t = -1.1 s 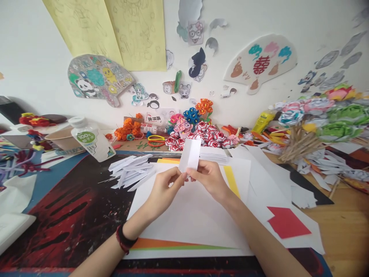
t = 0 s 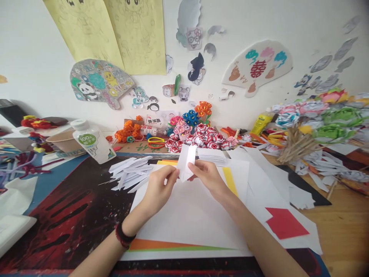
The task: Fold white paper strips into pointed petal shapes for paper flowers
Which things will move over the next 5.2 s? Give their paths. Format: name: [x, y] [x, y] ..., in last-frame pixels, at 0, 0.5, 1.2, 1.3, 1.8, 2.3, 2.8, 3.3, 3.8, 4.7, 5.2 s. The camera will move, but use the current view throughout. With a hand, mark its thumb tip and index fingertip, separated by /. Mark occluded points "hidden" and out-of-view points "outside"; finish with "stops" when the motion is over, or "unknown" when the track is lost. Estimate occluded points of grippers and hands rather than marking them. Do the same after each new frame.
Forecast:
white paper strip: [186, 162] [183, 180] [184, 181] [184, 180] [183, 185] [183, 186] [183, 186] [185, 187] [186, 188] [186, 189] [185, 167]
left hand: [179, 171]/[178, 182] [177, 169]/[175, 175] [178, 172]/[181, 170] [177, 167]/[179, 171] [180, 170]/[178, 173] [182, 171]/[177, 176] [180, 170]/[177, 176] [182, 171]/[179, 176] [178, 169]/[178, 175] [180, 172]/[175, 182] [175, 165]/[173, 167]
right hand: [188, 165]/[184, 169] [180, 176]/[180, 182] [180, 175]/[184, 182] [180, 176]/[182, 181] [180, 179]/[179, 182] [178, 179]/[180, 185] [179, 180]/[181, 186] [182, 176]/[184, 184] [181, 180]/[187, 189] [180, 180]/[185, 188] [187, 166]/[188, 157]

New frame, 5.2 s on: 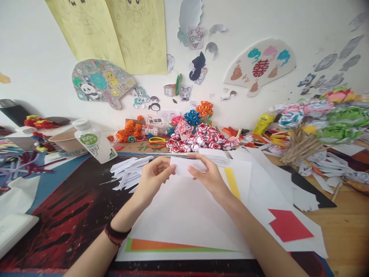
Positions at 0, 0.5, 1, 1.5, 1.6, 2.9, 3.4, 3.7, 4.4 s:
white paper strip: [186, 167] [188, 161] stops
left hand: [176, 165]/[174, 167] [182, 170]/[180, 178] [183, 173]/[183, 184] [184, 173]/[184, 183] [184, 173]/[184, 183] [185, 173]/[182, 186] stops
right hand: [188, 167]/[189, 157] [187, 170]/[186, 172] [189, 169]/[192, 177] [190, 167]/[189, 178] [190, 167]/[190, 178] [187, 176]/[190, 185] [190, 175]/[193, 186] [190, 172]/[194, 186] [193, 170]/[200, 183]

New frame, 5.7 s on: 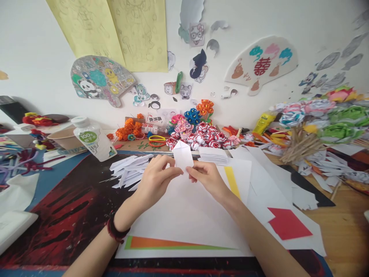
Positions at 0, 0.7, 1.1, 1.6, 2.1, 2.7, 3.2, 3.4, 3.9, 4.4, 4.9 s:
white paper strip: [183, 157] [185, 156] [186, 156] [186, 156] [188, 157] [189, 157] [190, 156] [190, 157] [188, 161] [188, 167] [186, 176]
left hand: [176, 171]/[183, 173] [182, 168]/[177, 173] [183, 169]/[181, 172] [182, 168]/[178, 174] [183, 169]/[178, 175] [183, 170]/[183, 180] [185, 171]/[184, 182] [185, 170]/[184, 183] [179, 168]/[177, 182] [179, 168]/[176, 179] [178, 175]/[177, 176]
right hand: [188, 168]/[188, 177] [184, 173]/[180, 172] [185, 170]/[181, 170] [186, 170]/[182, 170] [186, 170]/[182, 171] [188, 170]/[186, 171] [188, 169]/[188, 172] [188, 169]/[188, 172] [184, 173]/[185, 176] [194, 163]/[194, 166] [190, 173]/[192, 174]

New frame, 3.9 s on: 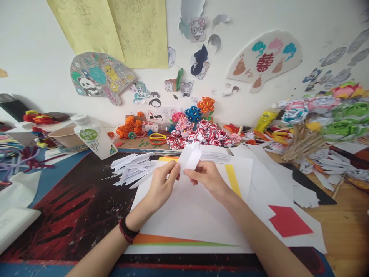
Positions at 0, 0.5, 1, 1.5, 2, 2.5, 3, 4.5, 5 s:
white paper strip: [189, 158] [189, 165] [187, 174] [185, 175] [186, 176] stops
left hand: [179, 165]/[178, 179] [180, 165]/[177, 176] [178, 172]/[178, 174] [178, 172]/[179, 171] [179, 171]/[180, 173] [181, 173]/[184, 174] [181, 178]/[182, 175] [178, 179]/[180, 177] [179, 172]/[178, 173]
right hand: [185, 171]/[185, 174] [195, 160]/[195, 163] [191, 171]/[193, 172] [191, 175]/[193, 173] [194, 174]/[191, 172] [195, 173]/[191, 174] [193, 174]/[192, 177] [200, 179]/[194, 182] [192, 175]/[192, 177]

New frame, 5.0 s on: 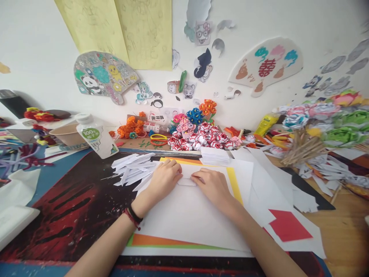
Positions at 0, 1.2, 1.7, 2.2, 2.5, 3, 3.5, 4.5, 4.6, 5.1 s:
white paper strip: [187, 180] [189, 184] [190, 175] [191, 165] [189, 176] [189, 180] [189, 181] [188, 183] stops
left hand: [181, 173]/[180, 175] [186, 178]/[186, 181] [178, 162]/[179, 160] [186, 171]/[185, 174] [182, 175]/[180, 178] [181, 178]/[182, 177] [181, 178]/[184, 180] [185, 186]/[183, 186] stops
right hand: [194, 177]/[193, 179] [194, 178]/[194, 182] [196, 174]/[195, 175] [193, 173]/[192, 173] [197, 173]/[196, 170] [198, 181]/[197, 180] [199, 181]/[194, 181] [194, 181]/[194, 184] [195, 181]/[195, 185] [195, 182]/[198, 188]

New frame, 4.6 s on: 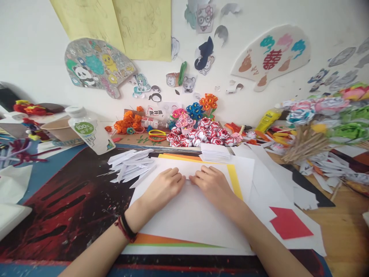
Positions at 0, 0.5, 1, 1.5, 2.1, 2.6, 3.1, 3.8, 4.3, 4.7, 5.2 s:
left hand: [184, 183]/[181, 185] [183, 184]/[180, 185] [176, 179]/[177, 182] [173, 174]/[171, 179] [183, 177]/[183, 177] [180, 182]/[175, 186] [181, 180]/[177, 185] [188, 182]/[187, 185] [186, 181]/[185, 187] [183, 179]/[184, 184] [183, 176]/[182, 181]
right hand: [194, 178]/[194, 182] [195, 179]/[197, 185] [200, 180]/[194, 180] [199, 180]/[194, 179] [193, 179]/[192, 179] [199, 181]/[200, 188] [197, 181]/[199, 186] [196, 182]/[197, 188] [199, 181]/[200, 187] [201, 178]/[201, 184] [200, 176]/[199, 179]

